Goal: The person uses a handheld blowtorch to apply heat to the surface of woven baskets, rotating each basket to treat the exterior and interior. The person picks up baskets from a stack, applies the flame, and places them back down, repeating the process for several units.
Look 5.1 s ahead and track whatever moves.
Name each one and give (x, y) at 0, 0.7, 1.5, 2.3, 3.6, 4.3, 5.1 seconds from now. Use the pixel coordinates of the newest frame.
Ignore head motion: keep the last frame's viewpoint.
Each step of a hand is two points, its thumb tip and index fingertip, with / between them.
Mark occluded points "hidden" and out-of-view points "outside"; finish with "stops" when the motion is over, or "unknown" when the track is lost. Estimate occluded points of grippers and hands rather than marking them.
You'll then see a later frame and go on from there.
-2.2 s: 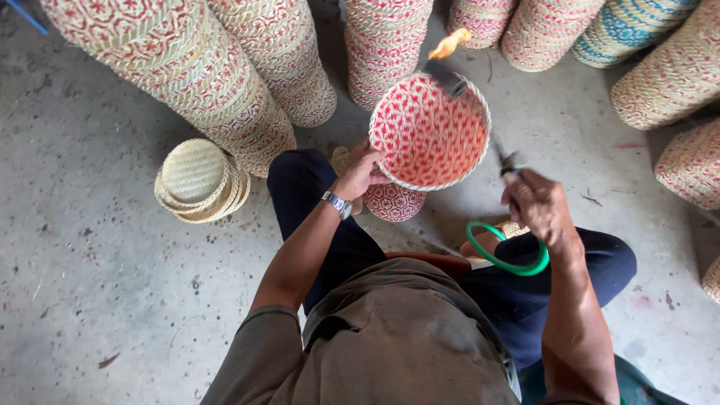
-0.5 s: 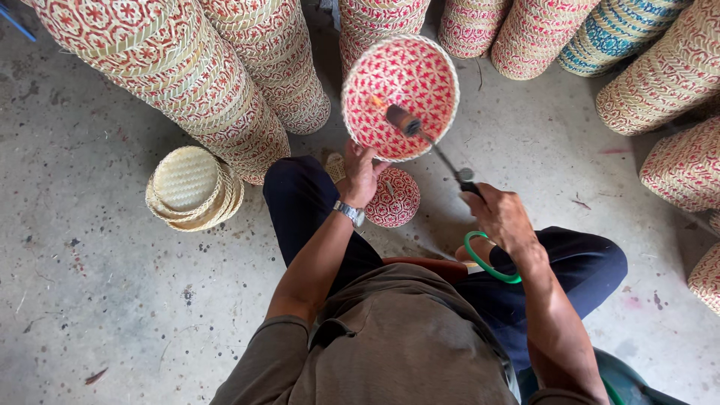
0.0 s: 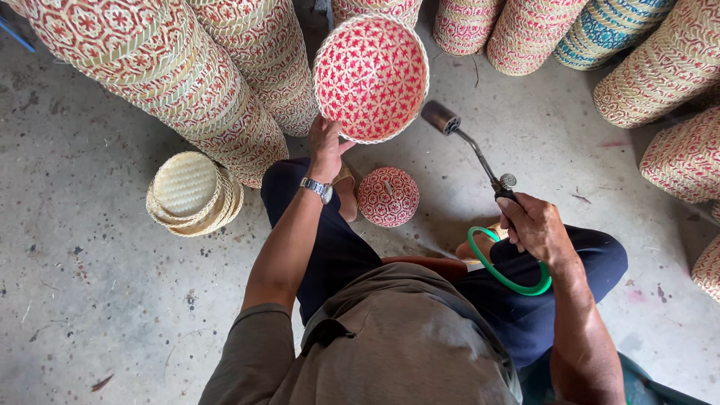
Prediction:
gas blowtorch with green hose: (487, 169) (461, 155) (506, 158) (500, 174) (573, 141) (560, 136) (548, 128)
red patterned woven basket: (370, 79) (413, 114) (360, 119) (351, 73) (377, 127) outside outside
left hand: (339, 120)/(336, 108) (362, 124)/(361, 116) (314, 79)/(322, 71) (348, 127)/(351, 121) (362, 170)/(361, 147) outside outside
right hand: (501, 199)/(504, 223) (479, 181)/(485, 197) (533, 191)/(531, 213) (524, 199)/(518, 218) (575, 172)/(557, 180) (564, 169)/(544, 177) (556, 161)/(537, 172)

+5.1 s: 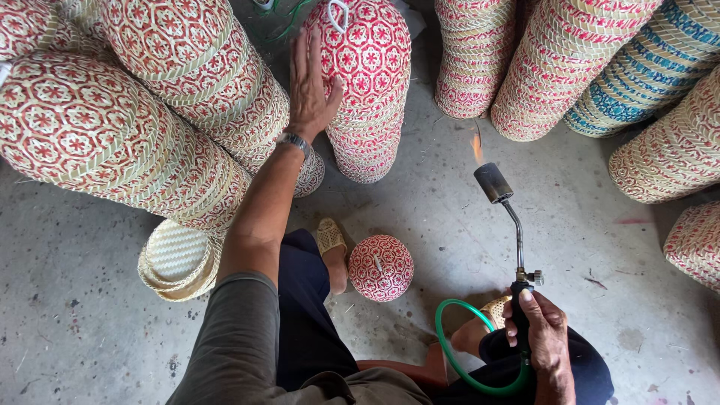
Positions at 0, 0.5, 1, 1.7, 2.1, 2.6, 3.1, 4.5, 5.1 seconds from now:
gas blowtorch with green hose: (520, 250) (516, 251) (519, 254) (518, 246) (513, 243) (514, 243) (525, 242) (518, 260) (506, 253)
red patterned woven basket: (380, 268) (380, 268) (380, 268) (380, 268) (380, 264) (386, 268) (424, 218) (414, 268) (404, 263)
left hand: (337, 81)/(317, 31) (345, 12)/(340, 5) (359, 37)/(342, 25) (388, 278)/(361, 250) (389, 268)/(376, 246) (382, 248)/(374, 252) (387, 242)/(389, 242) (357, 289)/(384, 280) (370, 296)/(379, 283)
right hand: (524, 291)/(507, 295) (520, 290)/(505, 294) (523, 291)/(508, 296) (520, 282)/(506, 289) (515, 279)/(501, 285) (513, 276)/(501, 292) (501, 282)/(501, 282) (483, 295)/(496, 294) (484, 289)/(492, 295)

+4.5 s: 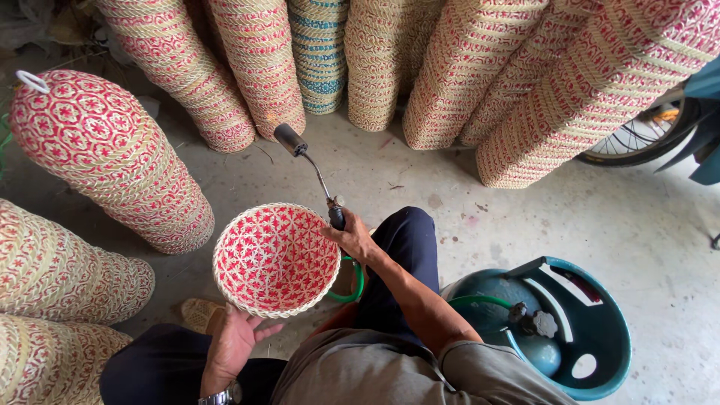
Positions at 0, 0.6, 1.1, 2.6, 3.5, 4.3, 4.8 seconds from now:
gas blowtorch with green hose: (325, 191) (312, 192) (323, 201) (281, 227) (288, 189) (295, 203) (270, 253)
red patterned woven basket: (277, 260) (268, 269) (204, 258) (190, 217) (229, 235) (246, 244) (200, 241)
left hand: (224, 304)/(250, 284) (253, 309)/(257, 294) (224, 293)/(210, 280) (199, 264)/(189, 257) (258, 278)/(252, 266) (216, 279)/(214, 268) (202, 286)/(182, 277)
right hand: (323, 231)/(333, 226) (317, 226)/(330, 227) (336, 228)/(345, 236) (304, 252)/(313, 252) (284, 229)/(301, 228) (316, 234)/(323, 239) (304, 274)/(310, 263)

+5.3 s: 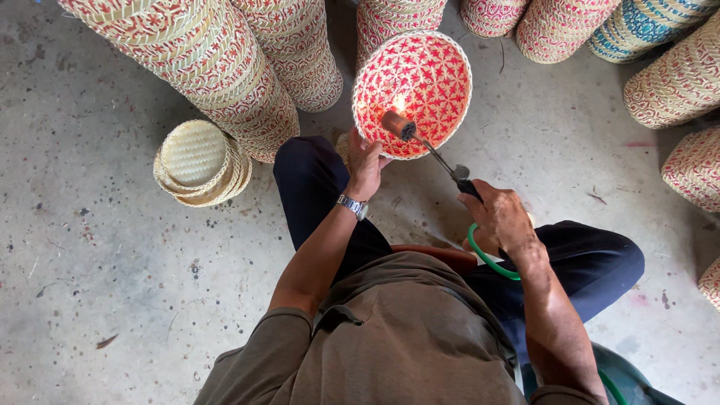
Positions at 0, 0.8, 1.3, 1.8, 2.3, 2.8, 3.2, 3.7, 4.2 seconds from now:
gas blowtorch with green hose: (446, 164) (549, 147) (554, 158) (472, 146) (497, 166) (479, 152) (538, 146) (469, 175) (486, 173)
red patterned woven basket: (412, 94) (369, 82) (401, 64) (418, 72) (414, 93) (431, 112) (438, 118) (423, 102) (409, 88)
left hand: (381, 141)/(368, 122) (370, 136)/(372, 121) (381, 123)/(365, 101) (392, 132)/(379, 111) (380, 124)/(374, 117) (379, 125)/(384, 125) (384, 127)/(388, 124) (383, 127)/(379, 114) (373, 122)/(362, 102)
right hand: (465, 198)/(472, 190) (535, 190)/(530, 199) (538, 203)/(534, 216) (482, 184)/(490, 181) (501, 204)/(505, 207) (491, 190)/(495, 192) (525, 187)/(521, 204) (477, 232)/(484, 210) (505, 209)/(509, 210)

